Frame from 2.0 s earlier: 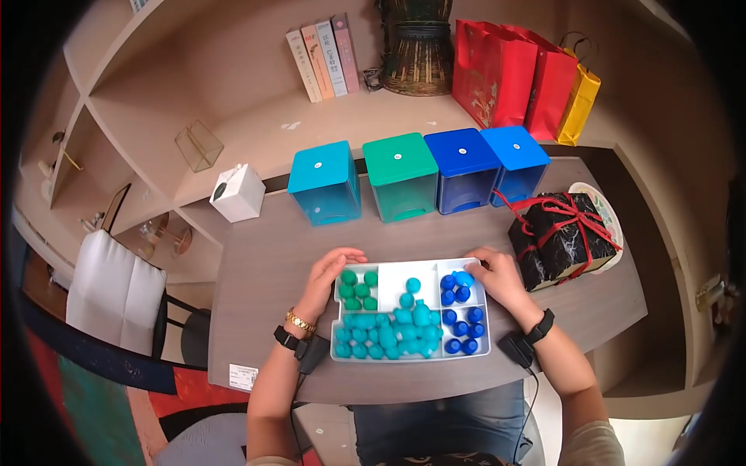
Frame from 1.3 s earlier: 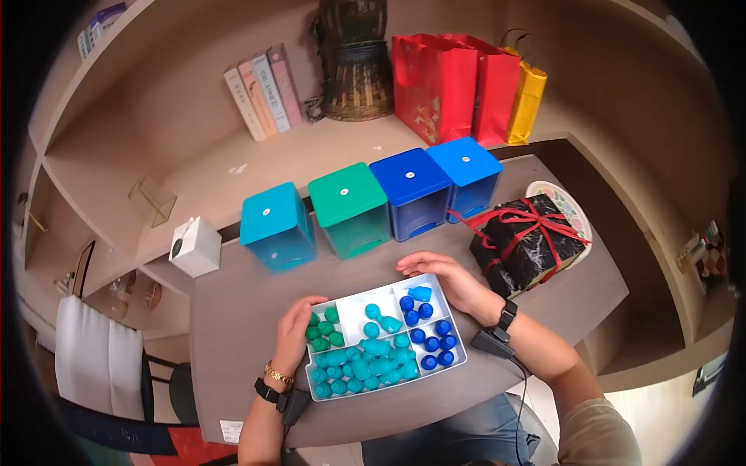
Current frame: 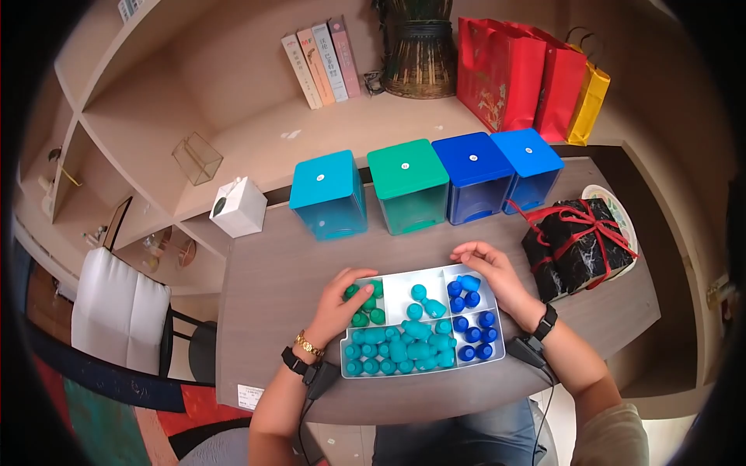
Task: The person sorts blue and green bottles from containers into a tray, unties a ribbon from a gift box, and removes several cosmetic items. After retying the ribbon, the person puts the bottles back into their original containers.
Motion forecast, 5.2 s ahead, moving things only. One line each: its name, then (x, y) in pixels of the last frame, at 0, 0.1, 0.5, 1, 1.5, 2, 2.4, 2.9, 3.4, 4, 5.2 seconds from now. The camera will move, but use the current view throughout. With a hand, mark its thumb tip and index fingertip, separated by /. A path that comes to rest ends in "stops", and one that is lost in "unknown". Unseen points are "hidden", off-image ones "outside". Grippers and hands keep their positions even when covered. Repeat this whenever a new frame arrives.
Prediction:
white compartment tray of blue and green bottles: (421, 322) (420, 323) (422, 321) (383, 274) (379, 271) (379, 274) (378, 272) (345, 271) stops
black marble gift box with gold lining: (582, 242) (582, 242) (582, 242) (582, 242) (582, 242) (582, 242) (568, 244) (573, 254) (471, 336) (460, 340) (461, 345)
red ribbon: (592, 224) (592, 224) (592, 224) (592, 224) (592, 224) (592, 224) (586, 224) (582, 236) (460, 331) (457, 344) (464, 344)
left hand: (371, 288)/(374, 274) (372, 292)/(371, 271) (412, 386)/(436, 333) (378, 329)/(385, 289) (386, 321)/(395, 292) (406, 341)/(418, 318) (405, 332)/(417, 308) (399, 315)/(389, 310) (388, 309)/(375, 309) (403, 329)/(413, 315) (412, 351)/(420, 321)
right hand: (464, 257)/(454, 252) (464, 258)/(454, 252) (463, 258)/(454, 249) (462, 262)/(460, 240) (449, 276)/(451, 247) (538, 254)/(573, 214) (572, 283)/(608, 233) (576, 300)/(609, 248) (447, 397)/(466, 365) (485, 374)/(488, 362) (509, 375)/(520, 347)

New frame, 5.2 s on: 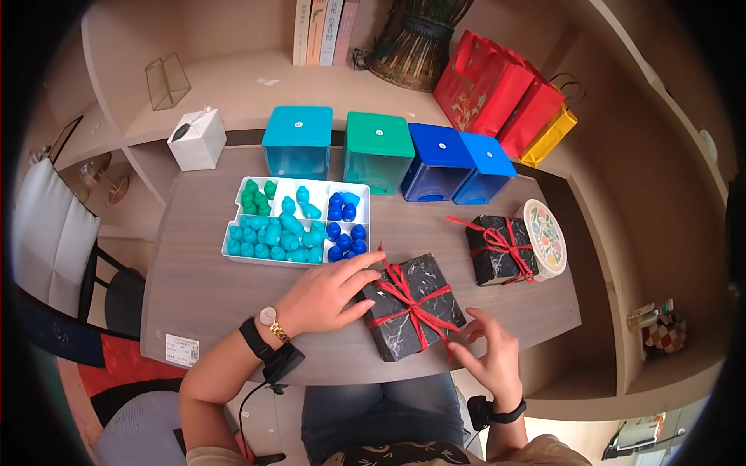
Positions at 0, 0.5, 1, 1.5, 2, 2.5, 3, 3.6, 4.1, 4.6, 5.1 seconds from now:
black marble gift box with gold lining: (411, 306) (413, 306) (413, 307) (407, 306) (430, 295) (443, 292) (443, 292) (442, 294) (431, 289) (433, 283) (437, 284)
red ribbon: (414, 306) (414, 309) (414, 309) (411, 299) (474, 268) (451, 225) (462, 224) (449, 215) (451, 215) (449, 213) (456, 212)
left hand: (367, 305)/(379, 276) (369, 308)/(385, 277) (326, 242)/(320, 209) (376, 335)/(381, 298) (388, 316)/(394, 283) (417, 234)/(399, 237) (430, 249)/(418, 214) (425, 335)/(417, 271) (426, 337)/(413, 268) (402, 326)/(395, 286) (401, 311)/(416, 254)
right hand: (457, 339)/(470, 312) (484, 331)/(492, 306) (531, 311)/(533, 288) (446, 306)/(442, 294) (553, 231)/(548, 210) (517, 185)/(516, 157) (467, 268)/(465, 239) (446, 309)/(440, 261) (436, 337)/(411, 260) (446, 322)/(412, 257) (451, 323)/(419, 249)

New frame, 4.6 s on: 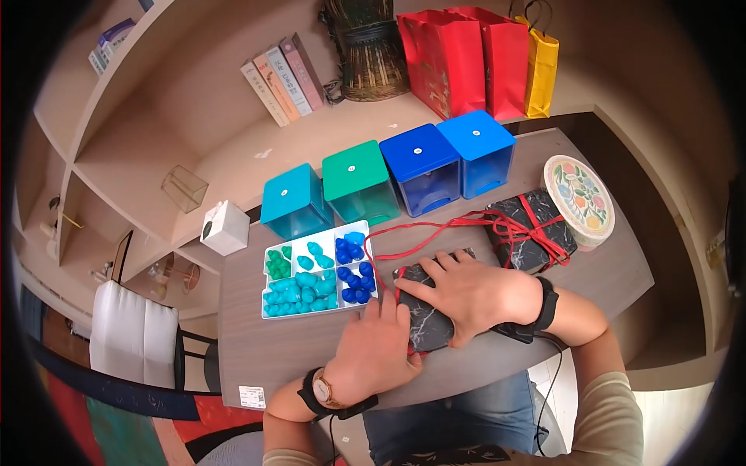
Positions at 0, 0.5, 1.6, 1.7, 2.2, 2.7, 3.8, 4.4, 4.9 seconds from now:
black marble gift box with gold lining: (436, 303) (441, 303) (439, 300) (437, 299) (443, 295) (432, 288) (445, 282) (443, 298) (424, 284)
red ribbon: (402, 239) (401, 239) (444, 358) stops
left hand: (411, 353)/(394, 316) (407, 338)/(403, 282) (398, 327)/(392, 266) (402, 339)/(398, 268) (407, 339)/(409, 270) (389, 330)/(413, 260) (432, 334)/(421, 259) (405, 319)/(398, 288) (373, 263)/(339, 209)
right hand: (461, 339)/(405, 283) (468, 339)/(411, 274) (453, 338)/(414, 272) (449, 336)/(415, 270) (447, 266)/(442, 220) (464, 275)/(470, 238) (463, 321)/(467, 262) (471, 291)/(461, 253) (452, 229)/(466, 179)

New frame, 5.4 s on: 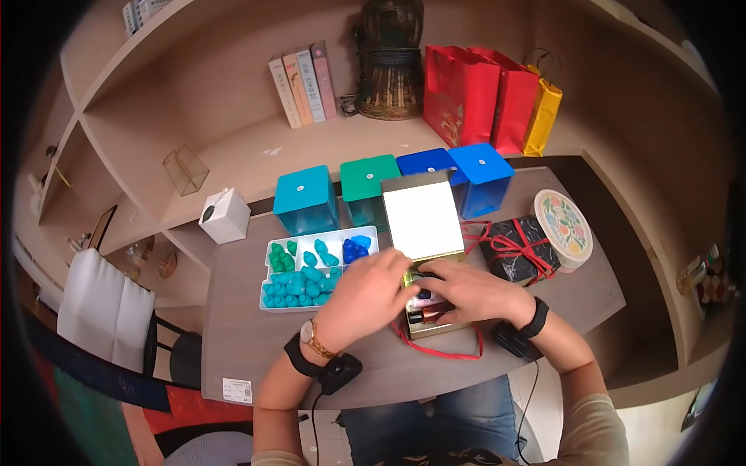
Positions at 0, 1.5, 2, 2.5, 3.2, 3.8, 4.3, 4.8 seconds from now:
white tube with dark blue cap: (422, 296) (441, 273) (452, 219) (368, 358) (360, 324) (371, 330) stops
green bottle with round black cap: (411, 278) (421, 275) (431, 261) (339, 276) (336, 327) (342, 326) stops
pale pink tube: (427, 303) (427, 303) (427, 303) (427, 303) (427, 303) hidden hidden (421, 244)
brown bottle with black cap: (427, 315) (427, 315) (427, 315) (427, 315) (427, 315) (427, 315) (442, 311) (455, 307)
left hand: (412, 290)/(405, 265) (420, 297)/(418, 273) (422, 282)/(419, 241) (340, 290)/(338, 261) (346, 345)/(333, 310) (367, 348)/(363, 326) (419, 323)/(428, 309) (429, 320)/(439, 297)
right hand: (442, 320)/(418, 285) (449, 285)/(449, 268) (453, 231)/(458, 215) (401, 359)/(390, 353) (394, 358)/(375, 341) (440, 313)/(427, 302) (435, 319)/(423, 297) (444, 257)/(439, 238)

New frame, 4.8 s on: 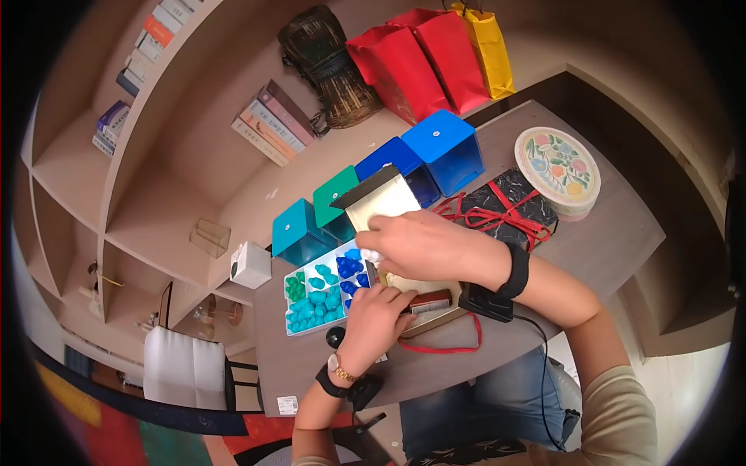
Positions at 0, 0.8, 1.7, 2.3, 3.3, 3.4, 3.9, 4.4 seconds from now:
black marble gift box with gold lining: (410, 274) (410, 274) (409, 274) (422, 251) (419, 223) stops
black marble gift box: (508, 214) (508, 214) (508, 214) (508, 214) (494, 224) (494, 224) (495, 312) (414, 331)
red ribbon: (509, 214) (509, 214) (509, 214) (509, 214) (485, 215) (486, 216) (495, 315) (412, 308)
pale pink tube: (371, 254) hidden (379, 334) stops
brown bottle with black cap: (428, 304) (315, 357) (332, 350) stops
left hand: (410, 319)/(413, 295) (318, 370)/(306, 364) (366, 365)/(360, 352) (424, 315)/(430, 287) (464, 379)/(469, 342) (461, 383)/(467, 348) (436, 367)/(434, 331) (411, 354)/(407, 339)
right hand: (385, 264)/(374, 247) (383, 361)/(382, 357) (423, 269)/(413, 262) (463, 201)/(459, 175) (500, 223)/(500, 201) (505, 224)/(506, 208) (503, 332)/(508, 322) (429, 353)/(423, 340)

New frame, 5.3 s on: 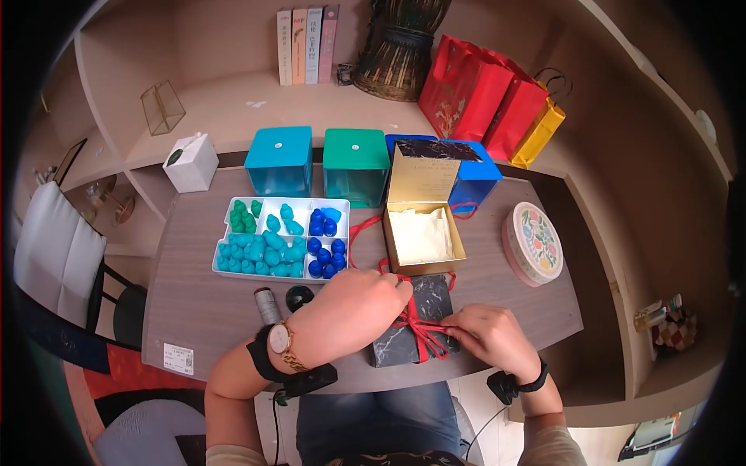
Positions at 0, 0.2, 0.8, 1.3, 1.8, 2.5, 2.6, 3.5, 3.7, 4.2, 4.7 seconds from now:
black marble gift box: (414, 322) (414, 322) (415, 320) (414, 321) (413, 320) (431, 317) (432, 317) (426, 322) (428, 326) (439, 325) (440, 324)
red ribbon: (416, 325) (417, 324) (435, 325) (425, 327) (429, 303) (448, 308) (448, 308) (466, 307) (493, 305) (507, 292) (507, 292)
left hand: (386, 307)/(386, 300) (382, 307)/(378, 298) (379, 325)/(380, 314) (394, 298)/(391, 291) (356, 321)/(358, 314) (415, 358)/(399, 311) (416, 356)/(404, 295) (403, 366)/(419, 302) (396, 364)/(420, 301) (413, 367)/(432, 299) (404, 368)/(437, 294)
right hand: (454, 332)/(452, 326) (464, 329)/(464, 325) (596, 302)/(581, 297) (431, 356)/(429, 316) (534, 278)/(544, 263) (447, 362)/(469, 303) (450, 360)/(468, 307) (474, 341)/(468, 319) (499, 323)/(493, 303) (481, 329)/(494, 300) (455, 366)/(480, 314)

